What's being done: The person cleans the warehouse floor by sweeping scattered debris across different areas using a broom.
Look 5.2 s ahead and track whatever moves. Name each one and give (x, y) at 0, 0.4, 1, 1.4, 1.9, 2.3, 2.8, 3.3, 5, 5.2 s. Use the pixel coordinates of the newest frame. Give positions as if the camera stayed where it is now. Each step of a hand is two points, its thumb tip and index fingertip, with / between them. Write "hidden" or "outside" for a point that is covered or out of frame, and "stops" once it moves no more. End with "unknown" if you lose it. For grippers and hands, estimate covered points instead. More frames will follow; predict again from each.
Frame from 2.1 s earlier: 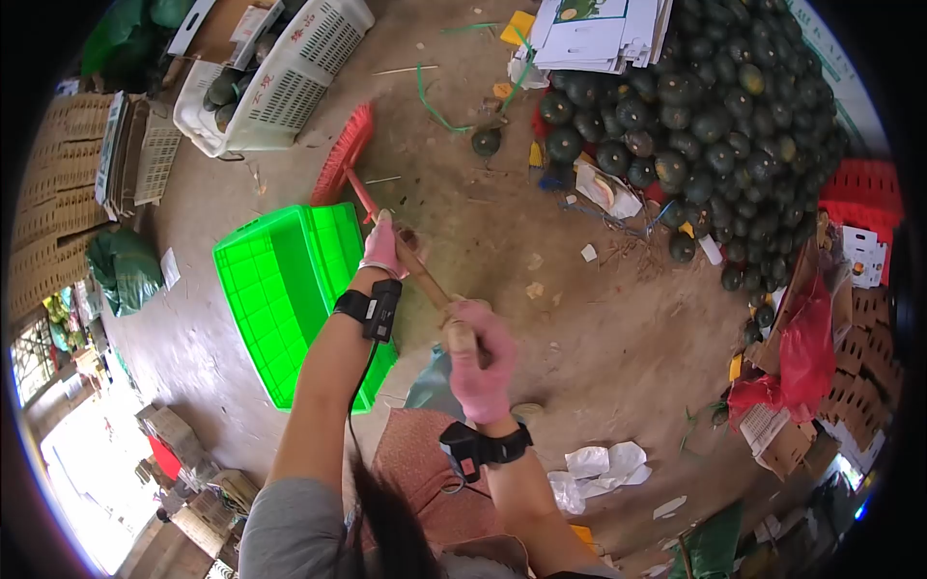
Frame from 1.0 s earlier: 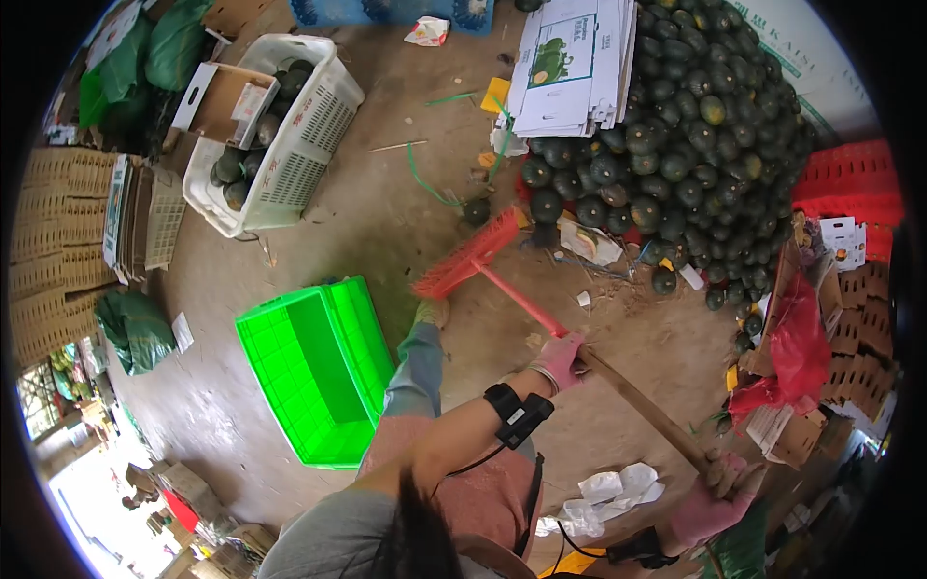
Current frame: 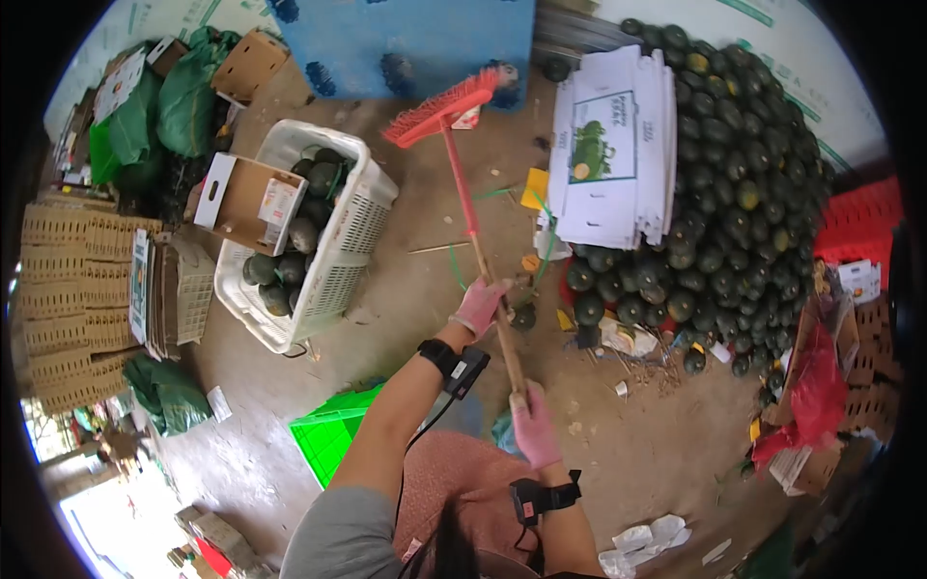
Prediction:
red broom with wooden handle: (471, 224) (421, 159) (466, 182) (465, 235) (479, 235) (472, 261) (480, 334) (410, 363) (515, 451) (559, 506)
orange and white wrapper: (466, 119) (466, 119) (466, 119) (478, 219) (411, 312) (411, 312) (411, 312) (411, 312) (479, 384) (513, 430)
crumpled white paper: (550, 243) (550, 243) (550, 243) (550, 243) (550, 243) (550, 243) (550, 249) (468, 282) (538, 386) (577, 461)
yellow card: (536, 188) (536, 188) (536, 188) (528, 206) (512, 265) (512, 265) (528, 275) (494, 307) (552, 396) (580, 478)
green plastic strap: (455, 268) (455, 268) (455, 268) (455, 268) (471, 204) (478, 195) (453, 260) (432, 309) (413, 362) (490, 405)
left hand: (505, 282)/(503, 287) (462, 235)/(460, 242) (486, 223)/(477, 239) (474, 280)/(464, 285) (489, 290)/(480, 292) (477, 292)/(463, 298) (479, 387)/(472, 390) (410, 395)/(405, 399) (507, 473)/(504, 470) (540, 538)/(536, 536)
right hand: (515, 397)/(520, 384) (470, 282)/(464, 288) (469, 365)/(464, 365) (443, 411)/(425, 433) (475, 429)/(479, 422) (448, 400)/(446, 392) (431, 542)/(411, 534) (416, 546)/(397, 553) outside outside

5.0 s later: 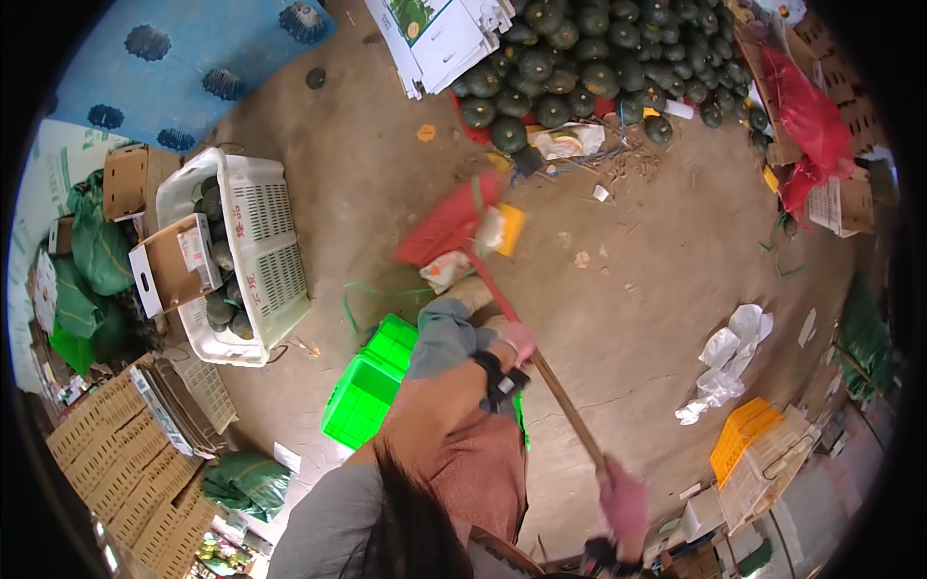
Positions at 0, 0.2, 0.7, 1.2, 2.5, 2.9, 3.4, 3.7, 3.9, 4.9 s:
red broom with wooden handle: (507, 308) (597, 344) (447, 265) (598, 370) (706, 379) (705, 280) (738, 311) (741, 270) (777, 325) (772, 305)
orange and white wrapper: (445, 269) (501, 292) (509, 300) (511, 302) (702, 432) stops
crumpled white paper: (491, 229) (587, 284) (640, 310) (640, 310) hidden hidden hidden hidden hidden hidden
yellow card: (510, 229) (614, 307) (704, 389) stops
green plastic strap: (362, 287) (441, 273) (441, 225) (442, 179) hidden hidden hidden hidden hidden hidden
crumpled white printed bag: (566, 140) (566, 140) (566, 140) (566, 140) (566, 140) (566, 140) (642, 150) (645, 192) (730, 275) (737, 344)
left hand: (527, 342)/(524, 340) (606, 395)/(600, 394) (472, 286)/(466, 298) (617, 408)/(611, 418) (697, 388)/(691, 400) (658, 283)/(661, 292) (732, 333)/(726, 344) (711, 285)/(705, 292) (753, 352)/(749, 357) (756, 331)/(753, 336)
right hand: (600, 472)/(607, 458) (629, 549)/(643, 534) (525, 410)/(526, 395) (640, 565)/(647, 552) (733, 531)/(732, 525) (785, 401)/(776, 404) (808, 472)/(803, 466) (803, 414)/(799, 415) (830, 484)/(818, 489) (816, 470)/(808, 472)

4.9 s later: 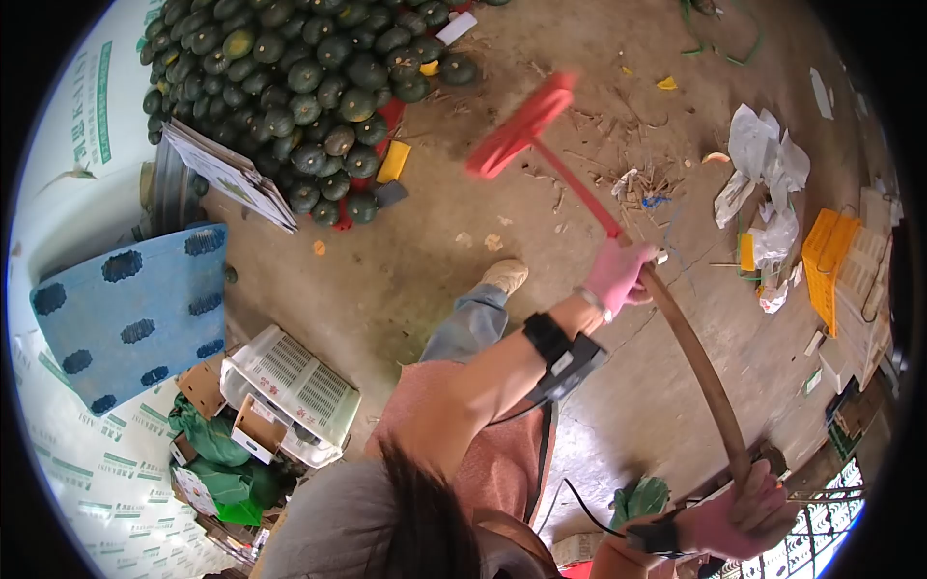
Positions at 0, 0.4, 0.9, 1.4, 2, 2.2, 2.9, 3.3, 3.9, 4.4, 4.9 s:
red broom with wooden handle: (608, 224) (503, 235) (593, 189) (512, 229) (499, 207) (517, 190) (580, 162) (553, 221) (516, 199) (552, 160) (541, 207)
small dark green pumpkin: (458, 69) (458, 69) (458, 69) (458, 69) (464, 71) (471, 48) (484, 48) (474, 76) (481, 90) (480, 82) (457, 218)
small dark green pumpkin: hidden hidden hidden hidden hidden hidden hidden hidden (443, 113) (402, 187) (427, 227)
left hand: (649, 247)/(644, 259) (539, 266)/(536, 270) (598, 225)/(587, 221) (520, 273)/(514, 274) (505, 248)/(500, 249) (522, 222)/(517, 224) (583, 215)/(570, 213) (584, 308)/(574, 307) (543, 272)/(531, 270) (564, 222)/(552, 222) (560, 276)/(546, 275)
right hand: (786, 510)/(759, 517) (617, 389)/(610, 390) (578, 367)/(572, 363) (524, 421)/(525, 415) (510, 398)/(503, 399) (539, 371)/(535, 364) (550, 350)/(547, 345) (584, 428)/(579, 421) (549, 393)/(546, 397) (548, 352)/(542, 353) (551, 401)/(541, 402)

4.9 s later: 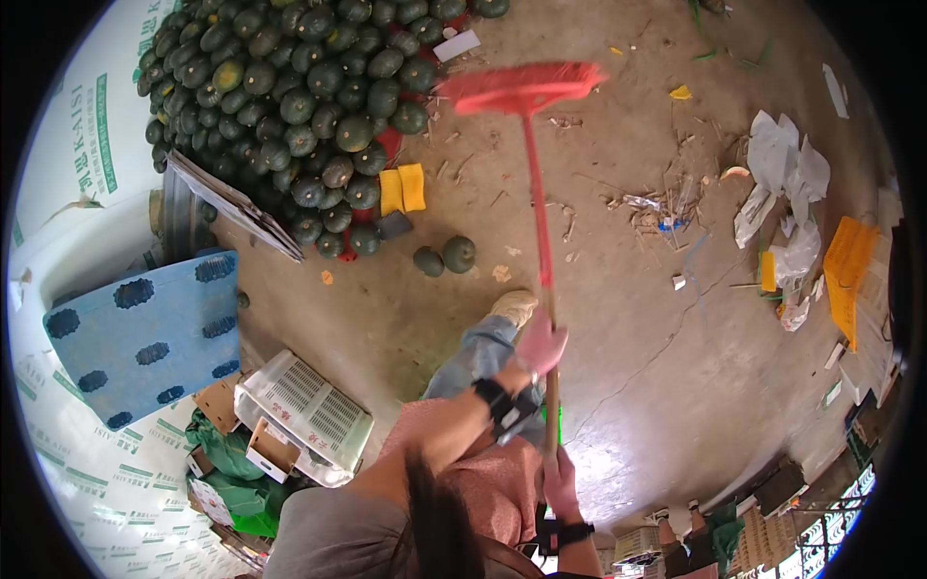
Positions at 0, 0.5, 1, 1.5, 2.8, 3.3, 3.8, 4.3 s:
red broom with wooden handle: (543, 246) (556, 275) (609, 330) (784, 429) (878, 282) hidden hidden hidden
yellow card: (766, 269) (766, 269) (766, 269) (766, 269) (779, 278) stops
small dark green pumpkin: (459, 253) (470, 317) (470, 317) (470, 317) hidden hidden hidden hidden
small dark green pumpkin: (429, 262) (429, 318) (429, 318) hidden hidden hidden hidden hidden
white paper sheets and plastic: (788, 171) (788, 171) (788, 171) (788, 171) (807, 185) (801, 171) (801, 171) (859, 252)
left hand: (562, 324)/(548, 321) (605, 329)/(597, 334) (649, 361)/(647, 376) (775, 429)/(765, 441) (861, 317)/(858, 324) (828, 142)/(826, 131) (807, 97)/(812, 108) unknown
right hand: (549, 451)/(541, 451) (626, 483)/(634, 471) (719, 484)/(722, 470) (761, 553)/(770, 544) unknown

